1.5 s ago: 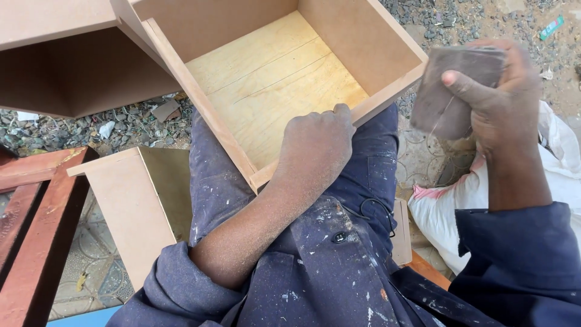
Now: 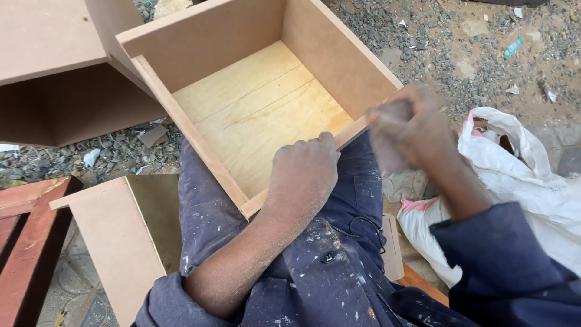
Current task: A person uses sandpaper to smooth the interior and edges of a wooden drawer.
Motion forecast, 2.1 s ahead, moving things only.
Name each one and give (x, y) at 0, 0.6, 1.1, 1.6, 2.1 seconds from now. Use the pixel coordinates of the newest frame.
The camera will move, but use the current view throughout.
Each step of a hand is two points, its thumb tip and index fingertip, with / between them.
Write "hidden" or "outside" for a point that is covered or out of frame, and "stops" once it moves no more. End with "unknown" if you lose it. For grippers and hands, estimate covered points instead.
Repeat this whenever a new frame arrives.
dark sandpaper block: (392, 134) (397, 128) (372, 141) (381, 120) (364, 131)
left hand: (335, 156)/(320, 140) (334, 156)/(320, 142) (334, 154)/(319, 142) (346, 145)/(319, 148) (356, 146)/(320, 155)
right hand: (370, 119)/(387, 106) (382, 108)/(392, 105) (356, 119)/(375, 108) (399, 93)/(419, 81) (369, 122)/(388, 102)

